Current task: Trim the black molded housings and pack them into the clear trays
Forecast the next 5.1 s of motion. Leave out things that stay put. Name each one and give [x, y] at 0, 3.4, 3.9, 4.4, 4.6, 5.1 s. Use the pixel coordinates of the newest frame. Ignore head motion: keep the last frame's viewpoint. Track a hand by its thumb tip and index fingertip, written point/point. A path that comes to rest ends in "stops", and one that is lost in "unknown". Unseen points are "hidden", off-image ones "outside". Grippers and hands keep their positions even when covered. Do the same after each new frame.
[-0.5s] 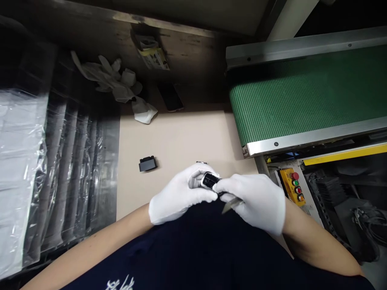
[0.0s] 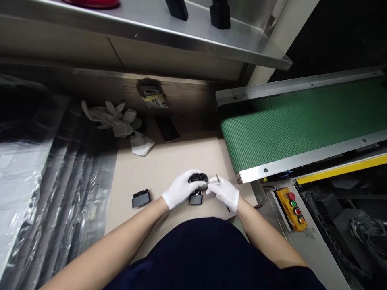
black molded housing: [198, 179] hidden [196, 136] stops
black molded housing: hidden hidden [379, 105] [348, 135] [267, 206] [193, 226]
slim silver utility knife: [218, 180] hidden hidden [229, 185] [229, 185] [219, 181]
right hand: [209, 186]/[209, 187] [379, 108]/[384, 107] [378, 103]/[381, 101] [346, 138]/[355, 127] [274, 208]/[267, 209] [221, 195]/[216, 189]

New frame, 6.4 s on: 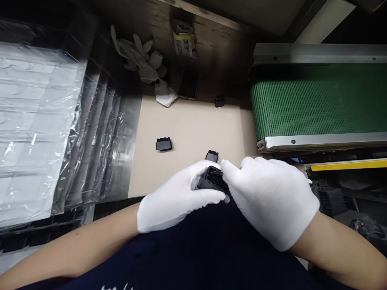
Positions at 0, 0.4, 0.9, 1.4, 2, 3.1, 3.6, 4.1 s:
black molded housing: [213, 180] [211, 180] [209, 183] [206, 191] [209, 178] [225, 135] [229, 125] hidden
slim silver utility knife: hidden hidden hidden [228, 179] [236, 150] hidden hidden hidden
left hand: [229, 196]/[226, 181] [224, 195]/[225, 179] [224, 198]/[224, 181] [216, 209]/[213, 186] [217, 193]/[224, 177] [196, 153]/[198, 153] [189, 171]/[193, 172] [335, 216]/[321, 207]
right hand: [239, 183]/[234, 182] [239, 185]/[229, 177] [240, 188]/[229, 177] [234, 181]/[226, 170] [238, 158]/[233, 148] [221, 138]/[220, 135] [226, 136]/[227, 127] outside

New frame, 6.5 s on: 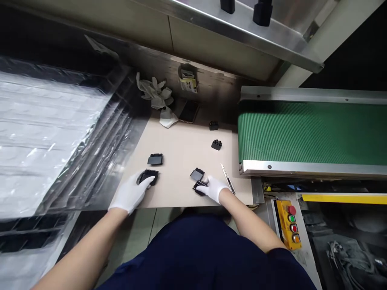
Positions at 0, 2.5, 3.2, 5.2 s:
black molded housing: [213, 125] hidden outside hidden
black molded housing: [216, 144] outside outside hidden
black molded housing: [200, 188] hidden hidden [194, 216]
right hand: [197, 189]/[205, 186] outside outside unknown

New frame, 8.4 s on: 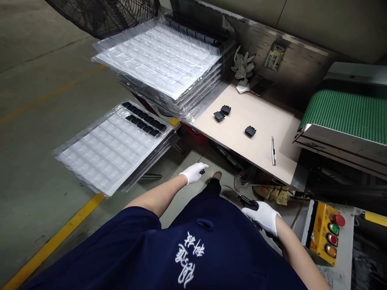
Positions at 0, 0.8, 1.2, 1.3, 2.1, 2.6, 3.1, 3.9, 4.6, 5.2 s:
black molded housing: [202, 172] [199, 169] [193, 165] [193, 162] [207, 129] [230, 146] [237, 152] [236, 149] [216, 148] [208, 152]
black air blow gun with bent nozzle: [247, 202] [244, 200] [238, 195] [236, 189] [242, 143] [256, 158] [260, 159] [256, 159] [265, 165] [242, 171]
left hand: [207, 171]/[208, 167] [204, 169]/[205, 164] [200, 166]/[200, 161] [199, 163]/[199, 158] [210, 131]/[214, 133] [236, 144]/[240, 147] [241, 149]/[244, 153] [250, 157]/[245, 153] [213, 134]/[237, 151] [204, 139]/[230, 152]
right hand: [244, 207]/[248, 213] [239, 204]/[243, 210] [233, 199]/[235, 203] [230, 194]/[232, 198] [224, 142]/[224, 142] [236, 157]/[238, 155] [239, 160]/[242, 160] [239, 159]/[241, 160] [246, 163]/[246, 165] [226, 171]/[217, 159]

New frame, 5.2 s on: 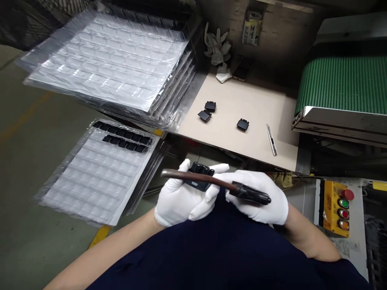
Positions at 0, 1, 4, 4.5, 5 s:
black molded housing: [242, 124] [242, 124] [242, 124] [244, 125] [227, 146]
black molded housing: [200, 176] [191, 177] hidden hidden hidden
black air blow gun with bent nozzle: [245, 192] [234, 169] hidden hidden [254, 206]
left hand: [191, 160]/[226, 168] [185, 160]/[213, 169] [159, 154]/[168, 152] [248, 126]/[242, 125] [233, 148]/[231, 149]
right hand: [227, 195]/[212, 185] [219, 179]/[211, 163] unknown

